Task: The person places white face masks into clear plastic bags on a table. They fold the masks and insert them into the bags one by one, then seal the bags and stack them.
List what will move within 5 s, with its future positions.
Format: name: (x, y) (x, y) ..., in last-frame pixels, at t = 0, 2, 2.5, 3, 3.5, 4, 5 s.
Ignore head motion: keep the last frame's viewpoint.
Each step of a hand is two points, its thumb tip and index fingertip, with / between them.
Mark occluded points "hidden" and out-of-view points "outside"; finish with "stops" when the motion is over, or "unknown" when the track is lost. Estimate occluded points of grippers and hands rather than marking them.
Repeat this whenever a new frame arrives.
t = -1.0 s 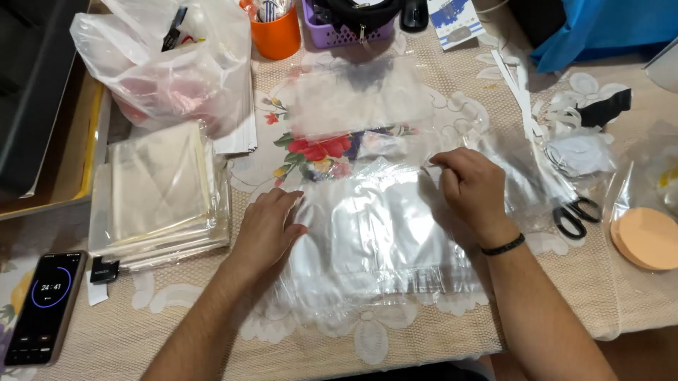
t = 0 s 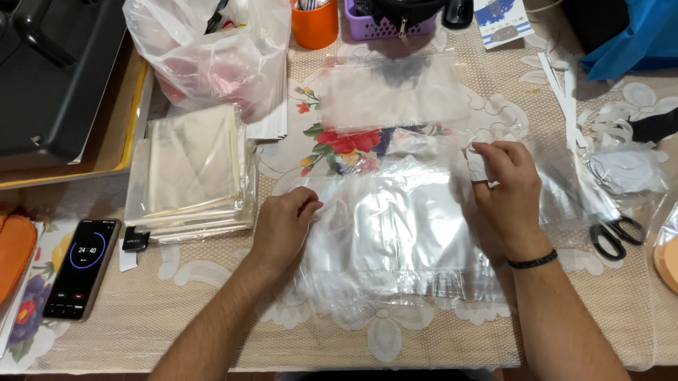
white wiping cloth: (477, 166) (627, 292) (328, 325) (346, 249) (408, 229) (433, 239) (427, 335)
clear plastic bag: (381, 228) (363, 287) (366, 294) (368, 295) (375, 295) (373, 297) (212, 335)
left hand: (320, 203)/(318, 202) (372, 368)/(381, 342) outside/(363, 366) outside/(370, 365) (355, 380)/(369, 363) outside/(367, 364) (245, 249)/(266, 238)
right hand: (480, 164)/(477, 146) (613, 310)/(580, 277) (357, 355)/(320, 331) (366, 274)/(340, 272) (434, 238)/(399, 211) (465, 265)/(433, 235) (433, 310)/(399, 268)

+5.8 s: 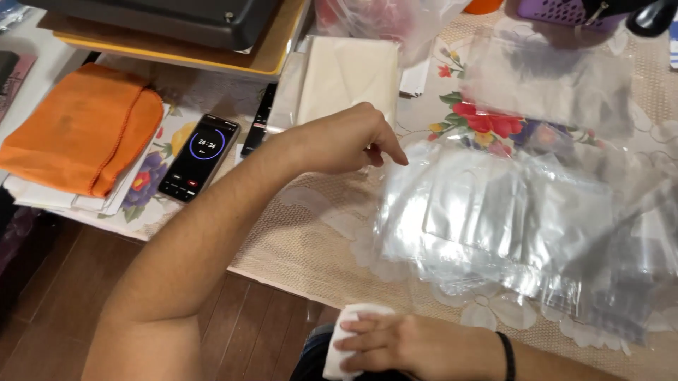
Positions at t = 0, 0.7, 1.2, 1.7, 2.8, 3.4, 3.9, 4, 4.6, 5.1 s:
white wiping cloth: (353, 339) (522, 339) (551, 319) (542, 304) hidden (654, 319) (606, 281) (588, 274) (590, 258) outside
clear plastic bag: (339, 238) (546, 93) (546, 86) (549, 85) (561, 82) stops
clear plastic bag: hidden hidden hidden hidden (510, 223) (556, 291) (526, 235) (514, 204) (495, 218) (549, 214)
left hand: (363, 158)/(403, 166) (502, 67)/(513, 47) (510, 38)/(508, 24) (490, 82)/(488, 43) (496, 258)/(503, 256) (481, 186)/(484, 177) (504, 207)/(521, 195) (496, 194)/(496, 181) (448, 278)/(474, 272) (441, 189)/(452, 179)
right hand: (380, 367)/(341, 366) outside/(518, 361) (584, 363)/(556, 336) (596, 329)/(548, 301) (488, 265)/(503, 244) (638, 269)/(613, 279) (616, 226)/(595, 226) (600, 215)/(579, 215) (595, 205)/(580, 210) outside

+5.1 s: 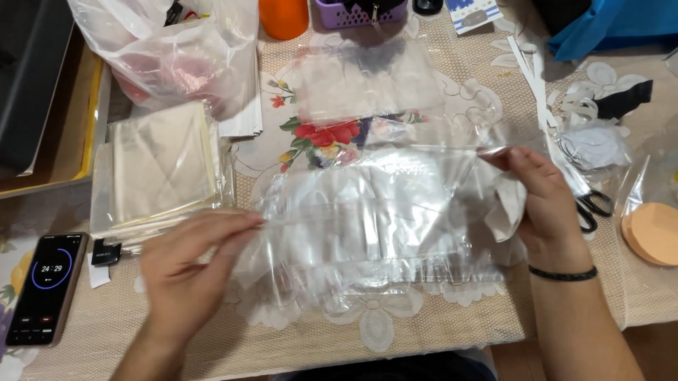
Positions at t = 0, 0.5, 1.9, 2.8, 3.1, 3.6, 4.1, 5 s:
white wiping cloth: (505, 206) (618, 228) (390, 168) (316, 291) (299, 344) (316, 313) (405, 320) (467, 213)
clear plastic bag: (376, 212) (574, 160) (324, 207) (320, 242) (319, 248) (327, 251) (337, 261) (362, 232)
left hand: (256, 236)/(256, 225) (286, 165)/(291, 158) (213, 226)/(311, 163) (231, 235)/(327, 179) (236, 228)/(323, 178) (237, 235)/(322, 172) (269, 231)/(311, 167) (327, 287)/(289, 242)
right hand: (509, 155)/(499, 157) (653, 159)/(626, 170) (359, 113)/(344, 128) (341, 307)/(311, 267) outside/(313, 358) (338, 355)/(309, 312) (413, 277)/(387, 266) (441, 174)/(439, 177)

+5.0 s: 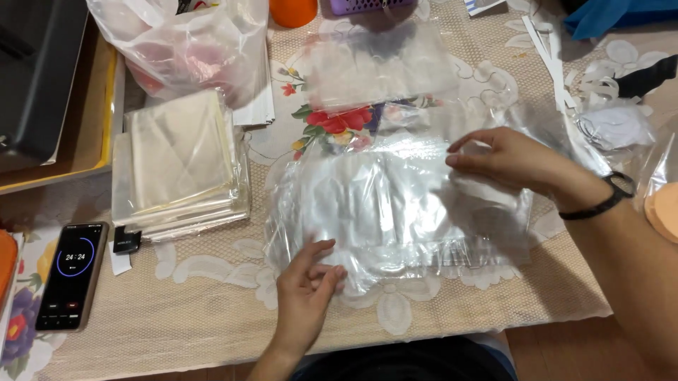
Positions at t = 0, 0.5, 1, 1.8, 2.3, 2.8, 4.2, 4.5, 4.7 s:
white wiping cloth: (482, 196) (362, 196) (360, 245) (328, 181) (354, 227) (340, 265) (392, 344) (497, 327) (559, 242)
clear plastic bag: (376, 217) (378, 213) (372, 210) (352, 210) (321, 228) (326, 234) (347, 272) (394, 289) (487, 281)
left hand: (342, 271)/(303, 228) (345, 268)/(344, 250) (344, 271)/(339, 246) (349, 273)/(350, 267) (330, 267)/(326, 241) (324, 230)/(323, 208) (363, 312)/(328, 219) (297, 269)/(231, 186) (284, 240)/(314, 201)
right hand: (455, 158)/(453, 161) (386, 214)/(350, 198) (388, 275)/(347, 254) (346, 200)/(313, 180) (392, 257)/(346, 226) (353, 296)/(321, 276) (351, 376)/(380, 302) (425, 308)/(405, 300) (531, 205)/(497, 225)

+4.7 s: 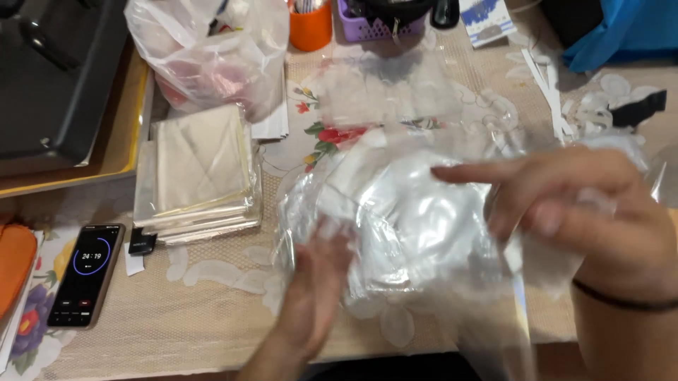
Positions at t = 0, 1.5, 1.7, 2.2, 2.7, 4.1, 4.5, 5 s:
white wiping cloth: (551, 252) (480, 84) (409, 41) (341, 101) (345, 91) (383, 119) (479, 81) (437, 266)
clear plastic bag: (487, 286) (386, 89) (374, 85) (383, 91) (385, 90) stops
left hand: (298, 248)/(325, 214) (332, 115)/(333, 111) (340, 114)/(337, 98) (344, 118)/(344, 111) (351, 125)/(356, 127) (354, 126)/(355, 109) (358, 119)/(357, 97) (380, 121)/(356, 129)
right hand: (526, 219)/(497, 236) (463, 78)/(494, 64) (424, 62)/(412, 46) (352, 107)/(337, 94) (355, 94)/(343, 83) (398, 131)/(382, 115) (496, 90)/(477, 77) (429, 283)/(432, 262)

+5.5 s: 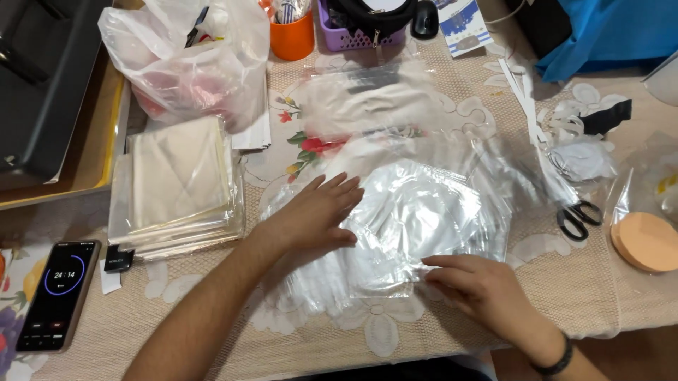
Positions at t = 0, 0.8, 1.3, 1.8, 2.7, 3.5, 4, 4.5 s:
white wiping cloth: (429, 273) (461, 222) (443, 245) (380, 252) (389, 253) (491, 189) (406, 233) (306, 329)
clear plastic bag: (408, 228) (408, 228) (394, 222) (394, 220) (393, 214) (398, 215) (397, 230) (376, 235)
left hand: (354, 242)/(365, 193) (390, 318)/(387, 275) (436, 363)/(440, 290) (395, 365)/(404, 296) (397, 362)/(399, 294) (395, 352)/(391, 293) (436, 182)/(437, 172) (419, 205)/(423, 177)
right hand: (431, 288)/(428, 277) (467, 223)/(480, 203) (455, 233)/(451, 227) (386, 260)/(374, 245) (407, 264)/(392, 253) (496, 195)/(487, 188) (429, 234)/(399, 224) (318, 320)/(309, 322)

